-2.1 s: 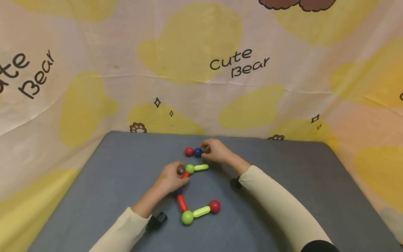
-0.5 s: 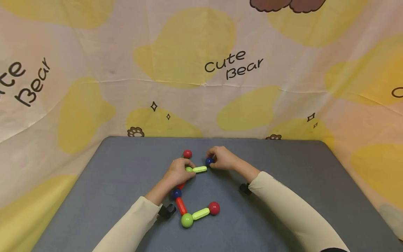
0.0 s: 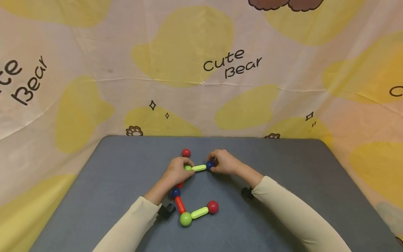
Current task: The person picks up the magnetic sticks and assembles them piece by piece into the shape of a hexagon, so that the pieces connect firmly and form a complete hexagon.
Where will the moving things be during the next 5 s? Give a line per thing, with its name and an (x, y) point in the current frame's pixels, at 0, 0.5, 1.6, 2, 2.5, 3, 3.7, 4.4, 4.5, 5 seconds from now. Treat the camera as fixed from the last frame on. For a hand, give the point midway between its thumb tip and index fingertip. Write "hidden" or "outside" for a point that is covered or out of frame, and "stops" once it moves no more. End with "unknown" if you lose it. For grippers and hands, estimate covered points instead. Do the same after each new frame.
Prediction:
blue magnetic ball: (210, 166) (208, 166) (208, 166) (208, 166) (208, 166) (208, 166) (208, 166) (208, 166) (208, 166) (200, 166)
lime green magnetic stick: hidden (260, 183) (261, 181) (253, 179) (230, 182) (217, 191) (216, 181) (213, 176) (213, 176) (207, 175)
right hand: (207, 166) (221, 165) (255, 181) (247, 177) (228, 176) (215, 192) (214, 181) (211, 176) (211, 175) (203, 161)

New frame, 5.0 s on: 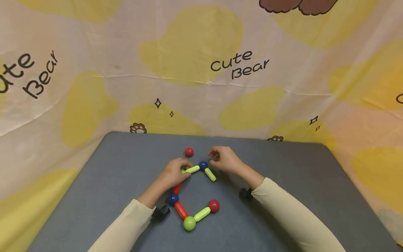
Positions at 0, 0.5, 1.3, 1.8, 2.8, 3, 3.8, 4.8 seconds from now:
magnetic stick and ball assembly: (181, 208) (179, 211) (179, 215) (180, 215) (188, 213) stops
blue magnetic ball: (203, 165) (191, 166) (188, 168) (188, 168) (191, 166) (193, 165) (196, 167) (200, 166)
red magnetic ball: (189, 152) (189, 152) (189, 152) (197, 152) (216, 174) (216, 175) (218, 178) (220, 180)
lime green magnetic stick: (210, 174) (200, 173) (198, 175) (198, 174) (203, 172) (204, 170) (207, 172) (210, 173)
lime green magnetic stick: (269, 189) (269, 189) (269, 189) (269, 189) (269, 189) (269, 189) (269, 189) (242, 193)
left hand: (188, 172) (178, 176) (181, 170) (186, 168) (192, 166) (194, 166) (196, 168) (199, 168)
right hand: (207, 160) (192, 151) (185, 152) (191, 153) (212, 175) (212, 176) (236, 179) (237, 189)

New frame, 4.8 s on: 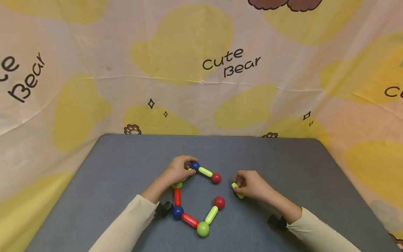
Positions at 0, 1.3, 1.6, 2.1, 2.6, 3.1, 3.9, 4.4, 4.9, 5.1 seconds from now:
magnetic stick and ball assembly: (188, 214) (194, 207) (195, 208) (195, 204) (197, 198) (198, 192) (198, 191) (199, 189) (198, 186) (198, 185)
blue magnetic ball: (195, 166) (198, 166) (198, 167) (201, 167) (213, 167) (215, 164) stops
red magnetic ball: (216, 178) (219, 178) (219, 178) (221, 179) (230, 184) (231, 181) stops
lime green magnetic stick: (205, 172) (208, 172) (208, 172) (211, 173) (221, 175) (223, 173) stops
lime green magnetic stick: (237, 190) (221, 191) (221, 191) (222, 193) (226, 197) (226, 194) (226, 192) stops
left hand: (194, 167) (196, 167) (184, 175) (182, 180) (191, 170) (193, 163) (186, 181) (184, 180) (183, 177) (183, 175)
right hand: (233, 187) (219, 187) (218, 181) (216, 181) (226, 185) (227, 183) (227, 182) stops

